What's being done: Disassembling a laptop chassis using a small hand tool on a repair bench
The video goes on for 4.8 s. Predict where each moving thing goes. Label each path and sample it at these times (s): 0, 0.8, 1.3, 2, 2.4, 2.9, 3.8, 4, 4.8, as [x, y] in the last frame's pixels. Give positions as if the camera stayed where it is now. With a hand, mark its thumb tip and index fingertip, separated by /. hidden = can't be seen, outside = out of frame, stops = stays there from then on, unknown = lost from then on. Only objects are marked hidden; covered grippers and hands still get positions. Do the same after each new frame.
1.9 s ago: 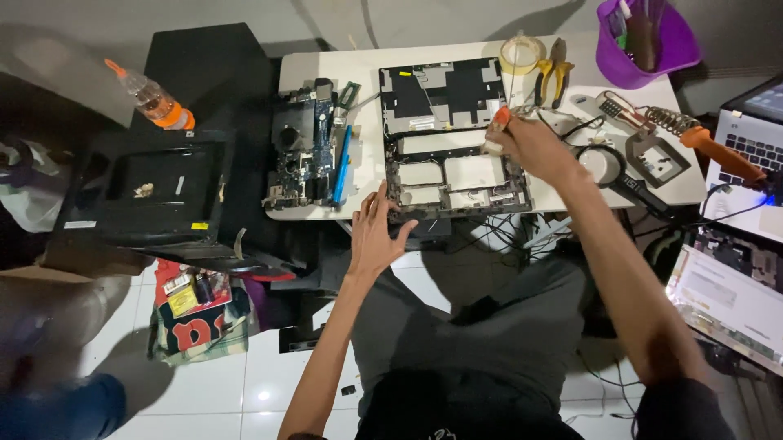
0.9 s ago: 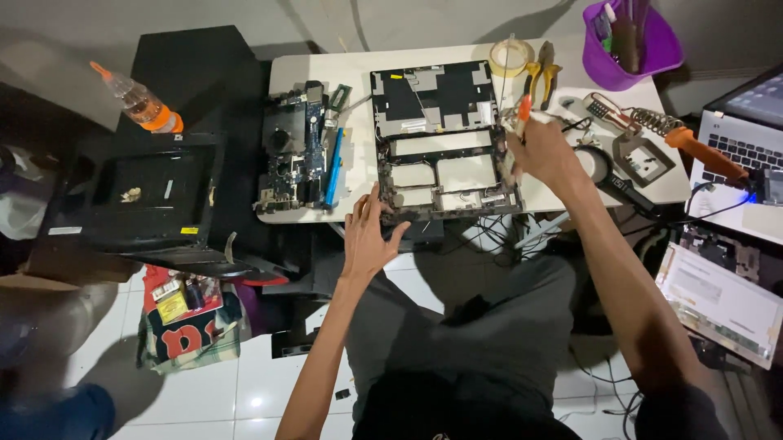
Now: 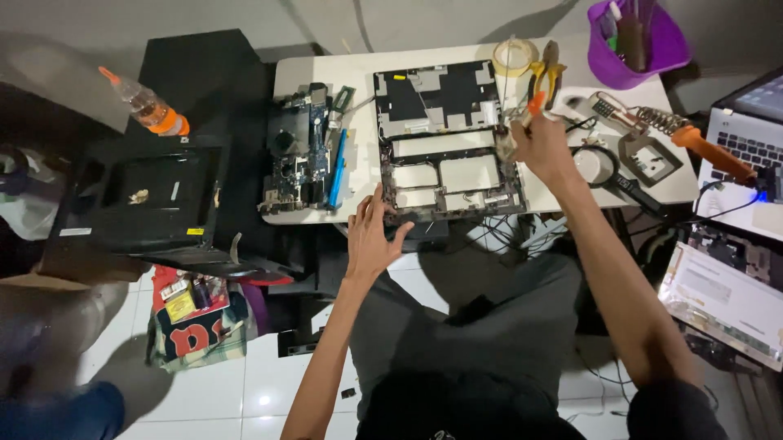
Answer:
small paintbrush with orange-tipped handle: [524, 120] [523, 161] [529, 175] [540, 170] [455, 178] [448, 182] [425, 186] [391, 195] [394, 144]
left hand: [412, 225]/[380, 187] [412, 223]/[380, 186] [412, 224]/[380, 186] [411, 222]/[379, 186] [410, 224]/[381, 192] [409, 222]/[378, 187] [405, 222]/[368, 184] [404, 221]/[356, 183] [408, 221]/[357, 181]
right hand: [512, 127]/[519, 152] [518, 163]/[532, 159] [521, 176]/[530, 169] [528, 171]/[543, 191] [447, 180]/[455, 187] [439, 189]/[453, 198] [414, 188]/[433, 198] [387, 200]/[404, 209] [380, 148]/[395, 161]

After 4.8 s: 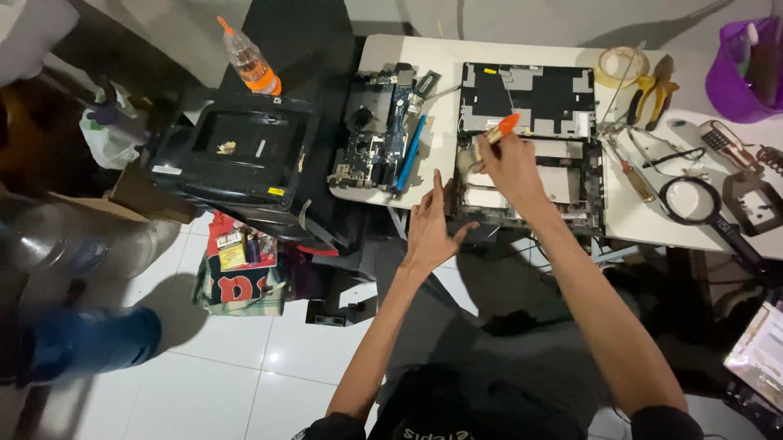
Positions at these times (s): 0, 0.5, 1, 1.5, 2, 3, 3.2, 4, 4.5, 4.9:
small paintbrush with orange-tipped handle: [488, 139] [491, 140] [488, 167] [477, 174] [476, 172] [486, 184] [487, 190] [490, 184] [495, 187] [486, 192]
left hand: [482, 222]/[437, 170] [481, 221]/[436, 169] [480, 220]/[439, 170] [478, 221]/[436, 170] [475, 224]/[438, 170] [462, 234]/[453, 178] [451, 226]/[452, 177] [441, 231]/[456, 180] [464, 229]/[453, 178] [463, 228]/[449, 176]
right hand: [473, 141]/[484, 157] [475, 143]/[485, 164] [467, 172]/[483, 185] [466, 179]/[482, 194] [472, 171]/[484, 188] [481, 182]/[497, 202] [477, 189]/[500, 211] [481, 186]/[502, 207] [486, 190]/[503, 205] [478, 194]/[498, 209]

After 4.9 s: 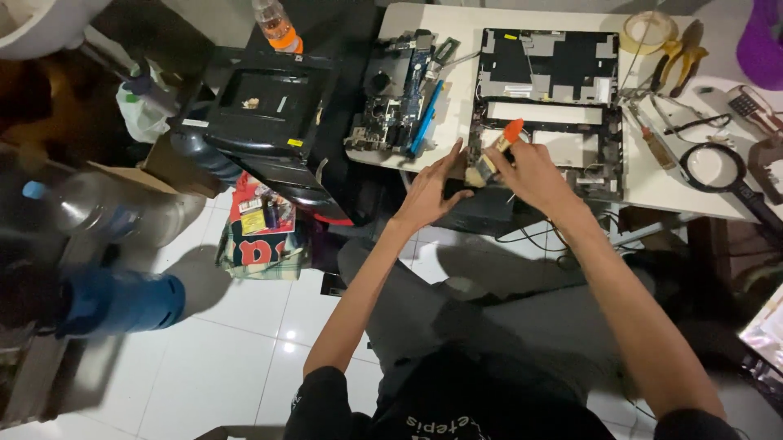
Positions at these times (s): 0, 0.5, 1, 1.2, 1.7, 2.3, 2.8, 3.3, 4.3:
right hand: [486, 152]/[507, 169] [491, 152]/[510, 170] [482, 146]/[499, 164] [483, 155]/[500, 172] [493, 148]/[504, 162] [494, 152]/[507, 173] [473, 153]/[487, 171] [484, 161]/[500, 173] [481, 134]/[494, 151]

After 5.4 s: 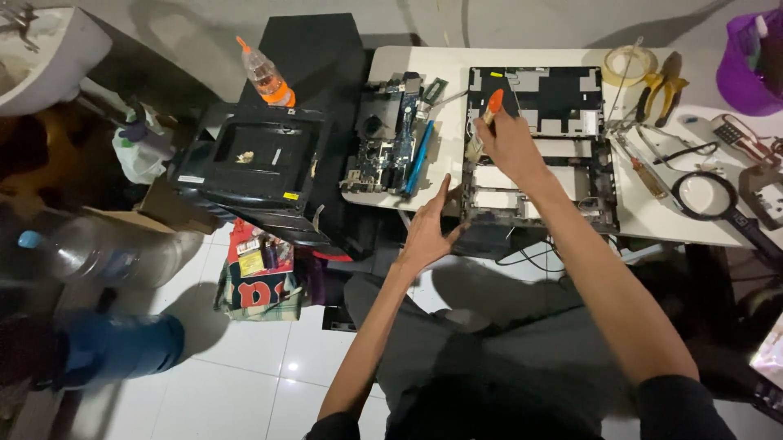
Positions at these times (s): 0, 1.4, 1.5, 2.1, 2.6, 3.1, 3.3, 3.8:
small paintbrush with orange-tipped handle: [485, 123] [484, 183] [483, 183] [475, 181] [479, 184] [479, 186] [494, 185] [484, 186]
right hand: [479, 122]/[487, 130] [471, 183]/[486, 201] [471, 186]/[488, 203] [467, 181]/[487, 196] [477, 186]/[493, 202] [474, 191]/[490, 200] [487, 184]/[504, 194] [474, 186]/[492, 201]

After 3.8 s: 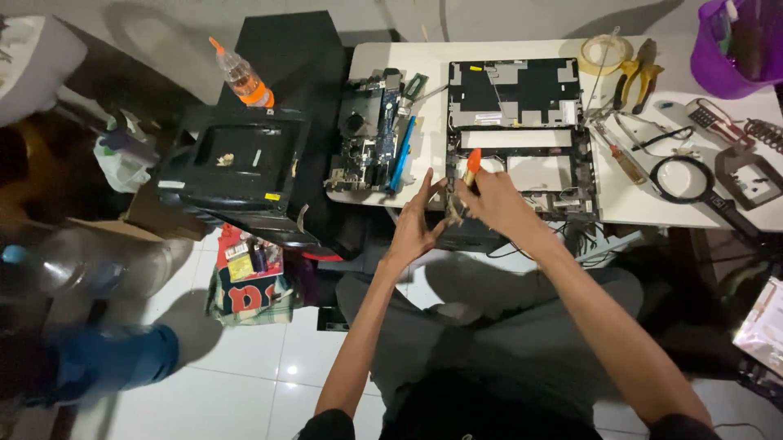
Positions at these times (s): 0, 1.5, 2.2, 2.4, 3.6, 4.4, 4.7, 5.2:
small paintbrush with orange-tipped handle: [466, 182] [476, 156] [465, 164] [470, 184] [453, 187] [472, 188] [471, 183] [468, 144]
right hand: [456, 182]/[475, 196] [465, 155]/[476, 172] [459, 166]/[470, 179] [462, 186]/[478, 199] [445, 189]/[460, 203] [465, 193]/[478, 206] [460, 186]/[479, 201] [458, 145]/[468, 161]

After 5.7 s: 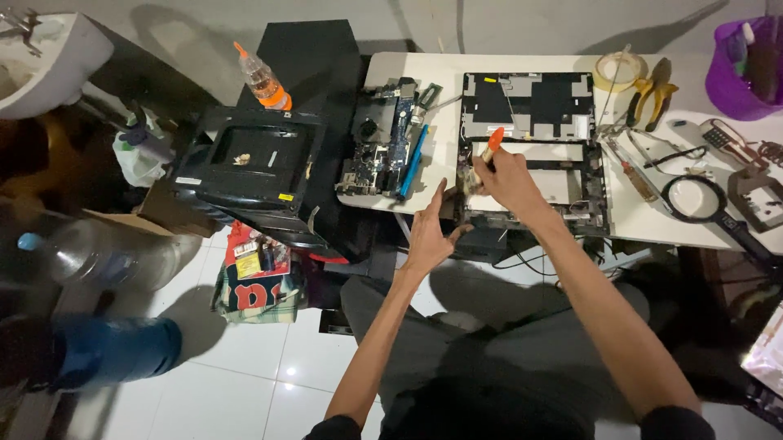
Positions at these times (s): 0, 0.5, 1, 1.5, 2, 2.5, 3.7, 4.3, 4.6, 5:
small paintbrush with orange-tipped handle: [485, 158] [480, 166] [481, 119] [473, 131] [481, 127] [488, 128] [479, 173] [472, 175] [475, 180] [474, 184]
right hand: [473, 160]/[483, 175] [471, 165]/[485, 183] [471, 123]/[483, 135] [466, 131]/[482, 139] [472, 129]/[488, 140] [478, 128]/[494, 143] [466, 178]/[483, 193] [464, 179]/[479, 195] [463, 186]/[480, 203] [468, 182]/[483, 197]

